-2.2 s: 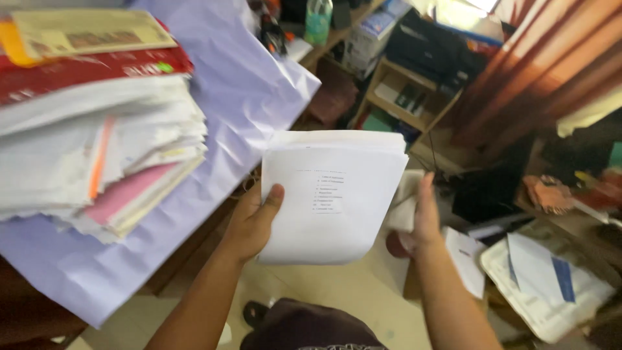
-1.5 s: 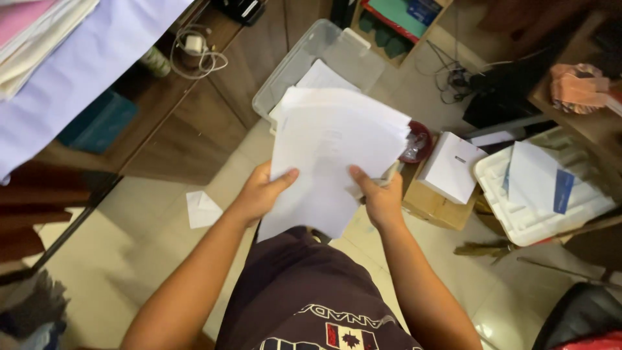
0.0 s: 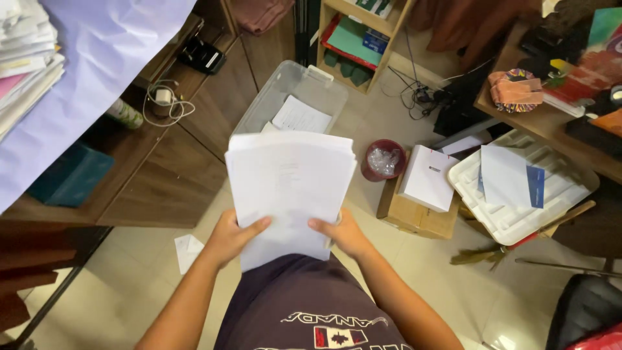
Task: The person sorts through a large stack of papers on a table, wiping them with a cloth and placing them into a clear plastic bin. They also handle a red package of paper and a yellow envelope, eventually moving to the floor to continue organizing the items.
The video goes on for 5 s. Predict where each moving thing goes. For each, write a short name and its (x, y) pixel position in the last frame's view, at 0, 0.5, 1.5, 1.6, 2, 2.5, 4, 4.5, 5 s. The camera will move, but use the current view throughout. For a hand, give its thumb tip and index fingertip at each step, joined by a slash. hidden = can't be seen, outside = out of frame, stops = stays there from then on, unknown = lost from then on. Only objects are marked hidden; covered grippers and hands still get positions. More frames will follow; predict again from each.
stack of white printed papers: (290, 197) (290, 188) (307, 168) (298, 165) (255, 208) (323, 146) (326, 194) (303, 141) (277, 145)
beige wiping cloth: hidden hidden (350, 218) (370, 198) (358, 205) (342, 215) (327, 245) (334, 152) (314, 136)
left hand: (268, 218)/(269, 206) (264, 200)/(266, 191) (275, 174)/(275, 167) (264, 162)/(268, 156) (265, 196)/(271, 194) (225, 137)/(228, 113) (292, 200)/(299, 200) (280, 156)/(285, 156) (279, 157)/(276, 157)
right hand: (311, 222)/(310, 205) (320, 212)/(317, 199) (330, 203)/(331, 193) (359, 186)/(363, 182) (279, 198)/(286, 178) (327, 195)/(329, 201) (314, 226)/(317, 232) (321, 150)/(326, 149) (308, 136)/(309, 140)

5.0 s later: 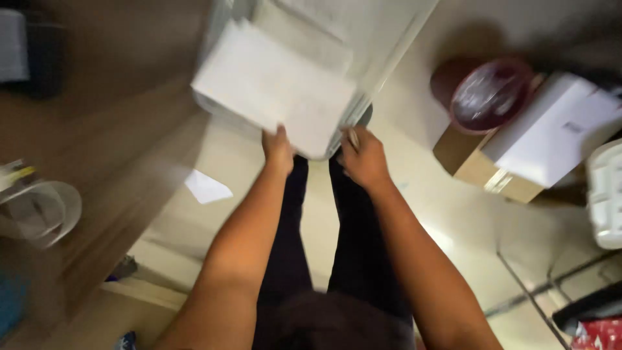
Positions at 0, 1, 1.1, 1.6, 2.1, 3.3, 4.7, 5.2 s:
stack of white printed papers: (275, 89) (278, 83) (277, 84) (280, 83) (301, 87) stops
beige wiping cloth: (352, 138) (314, 128) (313, 129) (317, 127) (314, 176) (295, 321) (250, 234) outside
folded white sheet of paper: (208, 187) (208, 187) (208, 187) (208, 187) (208, 187) (208, 187) (226, 231) outside
left hand: (283, 126)/(277, 119) (309, 76)/(309, 70) (308, 80)/(308, 71) (314, 84)/(313, 58) (289, 166)/(283, 149) (261, 326)/(261, 317) (217, 299)/(217, 296) outside
right hand: (341, 143)/(341, 145) (315, 125)/(311, 114) (314, 128)/(311, 115) (317, 125)/(313, 113) (313, 178)/(313, 161) (275, 316)/(291, 312) (237, 228)/(244, 229) (225, 339)/(230, 339)

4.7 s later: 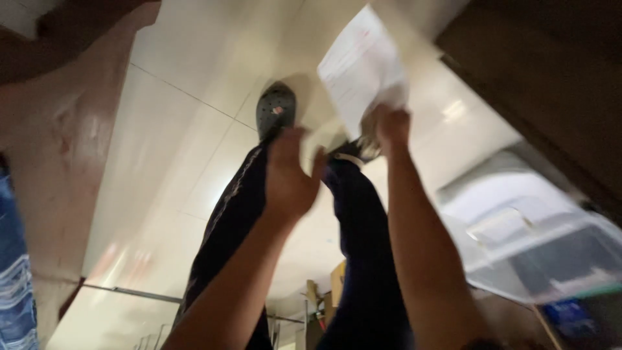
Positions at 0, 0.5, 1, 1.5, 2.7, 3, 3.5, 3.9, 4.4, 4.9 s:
beige wiping cloth: (370, 134) outside outside outside outside outside outside outside outside hidden
folded white sheet of paper: (362, 70) outside outside outside outside outside hidden hidden hidden hidden
left hand: (321, 152)/(305, 131) outside outside outside outside outside outside outside unknown
right hand: (378, 107)/(374, 118) (443, 338)/(440, 341) outside outside outside outside outside outside outside unknown

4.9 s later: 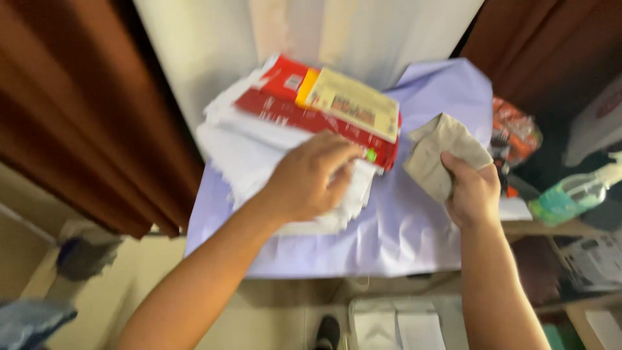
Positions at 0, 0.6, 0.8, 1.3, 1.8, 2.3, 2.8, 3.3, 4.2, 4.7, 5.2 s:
beige wiping cloth: (442, 156) (347, 105) (353, 100) (452, 25) (303, 109) (423, 238) outside outside (363, 344) (345, 247) (420, 164)
yellow envelope with booklets: (350, 103) (342, 101) (340, 100) (340, 8) (304, 85) (338, 255) outside outside (372, 346) stops
left hand: (352, 170)/(356, 154) (367, 137)/(351, 117) (350, 122)/(341, 119) (329, 18)/(332, 13) (272, 111)/(291, 89) (300, 248)/(325, 250) outside outside outside (305, 269)/(298, 269) (362, 149)/(355, 138)
right hand: (445, 154)/(443, 134) (348, 99)/(341, 95) (354, 93)/(342, 95) (474, 15)/(465, 9) (295, 138)/(279, 93) (398, 260)/(393, 243) outside outside outside/(363, 343) (330, 255)/(325, 235) (422, 149)/(425, 162)

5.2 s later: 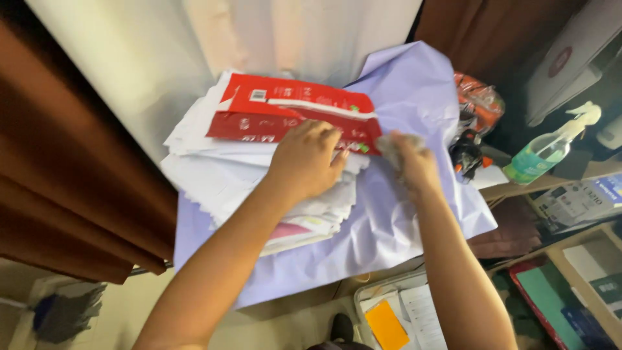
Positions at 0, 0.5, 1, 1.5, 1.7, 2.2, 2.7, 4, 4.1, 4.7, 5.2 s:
beige wiping cloth: (397, 149) (393, 100) (380, 144) (359, 192) (363, 196) (373, 209) (373, 209) (373, 209) (373, 209) hidden hidden
red A4 paper package: (294, 115) (282, 84) (142, 70) (184, 187) (267, 248) outside outside outside outside outside outside
left hand: (344, 153)/(335, 142) (294, 98)/(299, 80) (70, 92)/(62, 74) (94, 227)/(102, 204) (179, 281)/(189, 256) outside outside outside outside outside outside
right hand: (398, 137)/(402, 148) (398, 83)/(388, 86) (374, 144)/(372, 132) (347, 231)/(353, 209) (377, 308)/(351, 282) outside outside outside outside outside outside

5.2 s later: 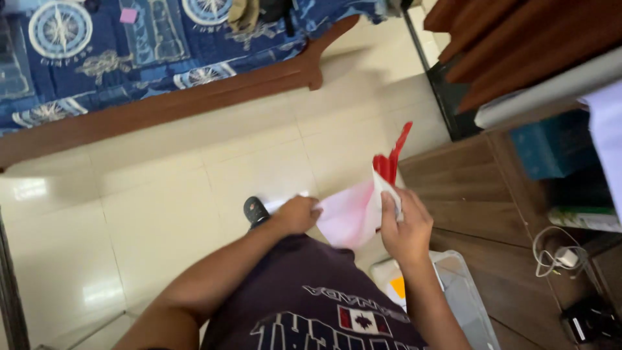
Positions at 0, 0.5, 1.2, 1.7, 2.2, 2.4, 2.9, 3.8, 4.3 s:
red A4 paper package: (362, 202) (232, 110) outside outside (177, 15) (187, 25) (199, 29) (198, 23) (198, 23)
left hand: (321, 211)/(314, 211) (174, 111)/(173, 125) outside/(138, 4) (180, 5)/(176, 7) (156, 8)/outside (153, 2)/outside (153, 0)/outside (175, 21)/(183, 11) (199, 2)/outside
right hand: (387, 194)/(389, 187) (274, 103)/(283, 92) outside (191, 25)/(188, 22) (184, 40)/(183, 30) (187, 47)/(187, 39) (204, 65)/(205, 62) (239, 60)/(237, 61) (249, 10)/(258, 7)

